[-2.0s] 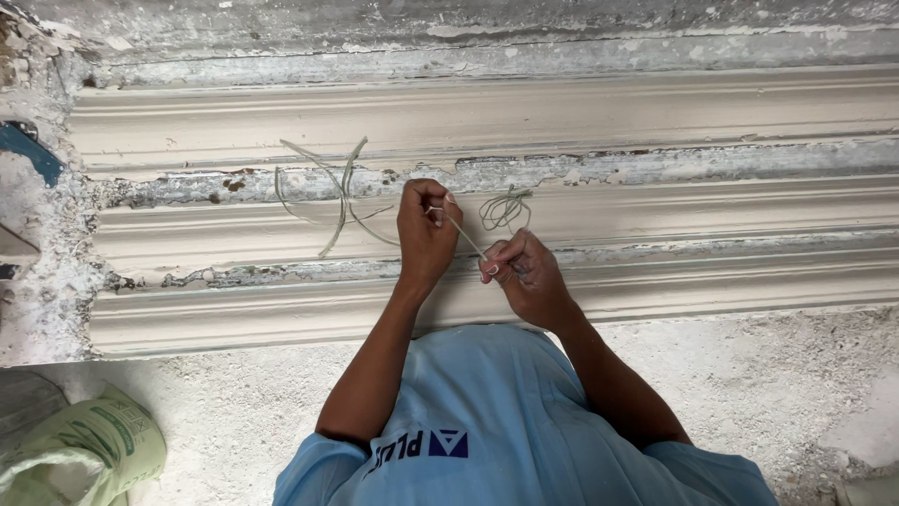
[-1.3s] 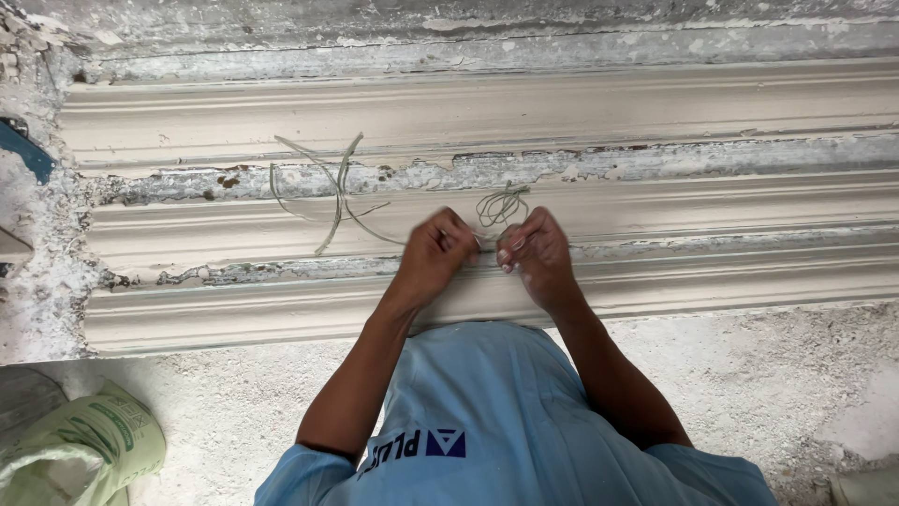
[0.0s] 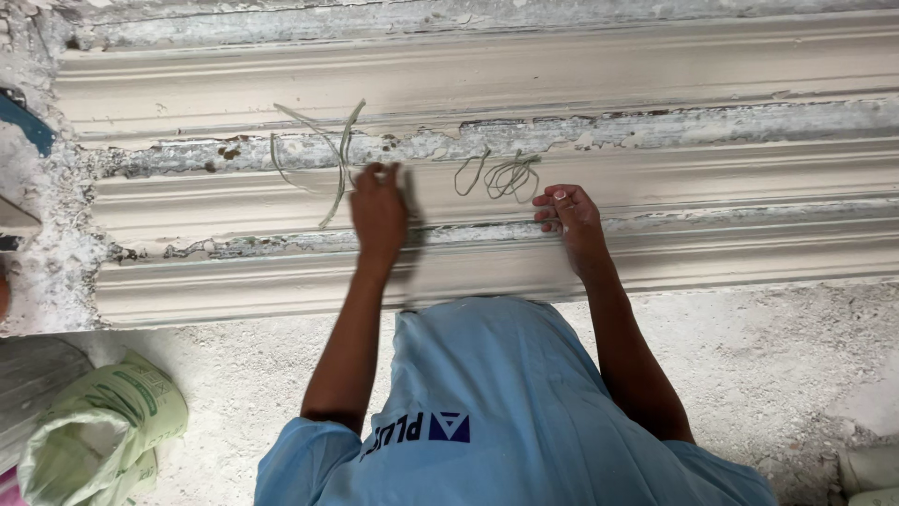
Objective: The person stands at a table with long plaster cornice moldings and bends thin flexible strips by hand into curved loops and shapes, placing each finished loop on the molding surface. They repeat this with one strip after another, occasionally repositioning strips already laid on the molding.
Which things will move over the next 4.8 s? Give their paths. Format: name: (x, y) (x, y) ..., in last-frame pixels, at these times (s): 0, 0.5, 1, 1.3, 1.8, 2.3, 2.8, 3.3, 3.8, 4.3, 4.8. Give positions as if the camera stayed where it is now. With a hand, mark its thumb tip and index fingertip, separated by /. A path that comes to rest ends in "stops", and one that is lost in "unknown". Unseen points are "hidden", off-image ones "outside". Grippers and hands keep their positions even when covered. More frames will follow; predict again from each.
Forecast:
thin pale green strip: (346, 166) (356, 177) (486, 186) (506, 178) (506, 185) (498, 214) (489, 234) (490, 221) (553, 170) (507, 184) (506, 205)
left hand: (392, 182)/(396, 159) (367, 208)/(383, 191) (490, 226)/(495, 217) (485, 212)/(494, 217) (490, 218)/(495, 221) (487, 221)/(485, 217) (471, 254)/(490, 236) (455, 216)/(464, 206) (485, 216)/(488, 213) (496, 238)/(498, 222) (521, 267)/(526, 264)
right hand: (559, 193)/(548, 193) (523, 202)/(512, 203) (528, 175)/(513, 189) (530, 181)/(521, 197) (523, 179)/(496, 177) (513, 189)/(497, 203) (496, 244)/(487, 253) (543, 190)/(521, 184) (496, 205)/(482, 204) (503, 210)/(494, 207) (529, 261)/(521, 261)

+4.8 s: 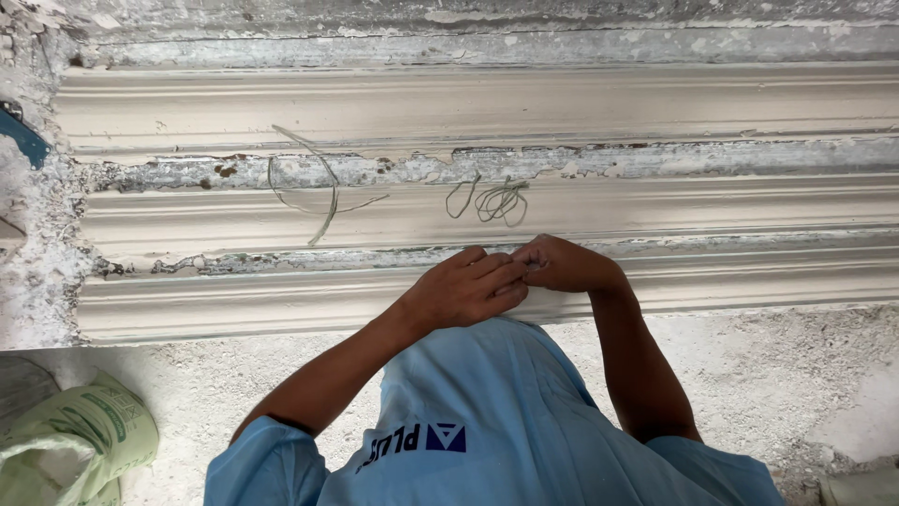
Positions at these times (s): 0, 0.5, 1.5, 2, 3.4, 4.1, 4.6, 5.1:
thin pale green strip: (498, 227) (496, 247) (499, 245) (500, 233) (502, 232) (497, 235) (496, 224) (488, 249)
left hand: (511, 288)/(516, 285) (489, 245)/(495, 244) (491, 238)/(494, 238) (490, 237)/(495, 228) (498, 234)/(498, 229) (499, 241)/(501, 223) (485, 235)/(489, 242) (482, 262)/(485, 270)
right hand: (517, 283)/(510, 283) (494, 248)/(498, 245) (497, 244)/(516, 241) (503, 233)/(508, 229) (510, 222)/(510, 225) (536, 209)/(535, 207) (509, 239)/(508, 244) (507, 244)/(503, 244)

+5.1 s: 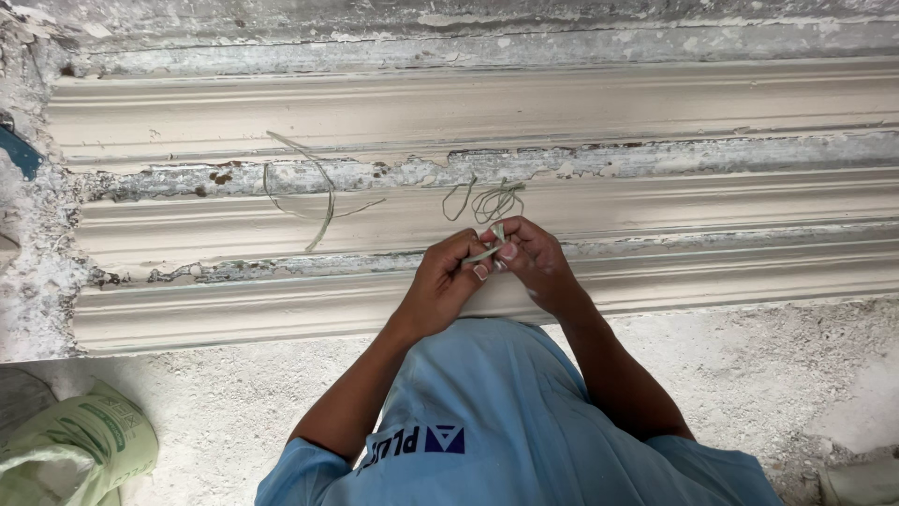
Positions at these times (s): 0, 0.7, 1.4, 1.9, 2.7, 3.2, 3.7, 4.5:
thin pale green strip: (486, 252) (511, 256) (518, 256) (477, 242) (506, 255) (463, 224) (489, 238) (456, 239)
left hand: (480, 265)/(483, 272) (503, 291)/(518, 284) (504, 285)/(519, 294) (468, 216)/(460, 219) (503, 286)/(497, 286) (448, 189)/(436, 194) (456, 247)/(465, 251) (450, 230)/(447, 215)
right hand: (505, 246)/(500, 246) (535, 232)/(536, 233) (533, 220)/(537, 225) (500, 267)/(514, 262) (517, 225)/(524, 225) (479, 248)/(491, 247) (517, 226)/(522, 229) (490, 250)/(497, 249)

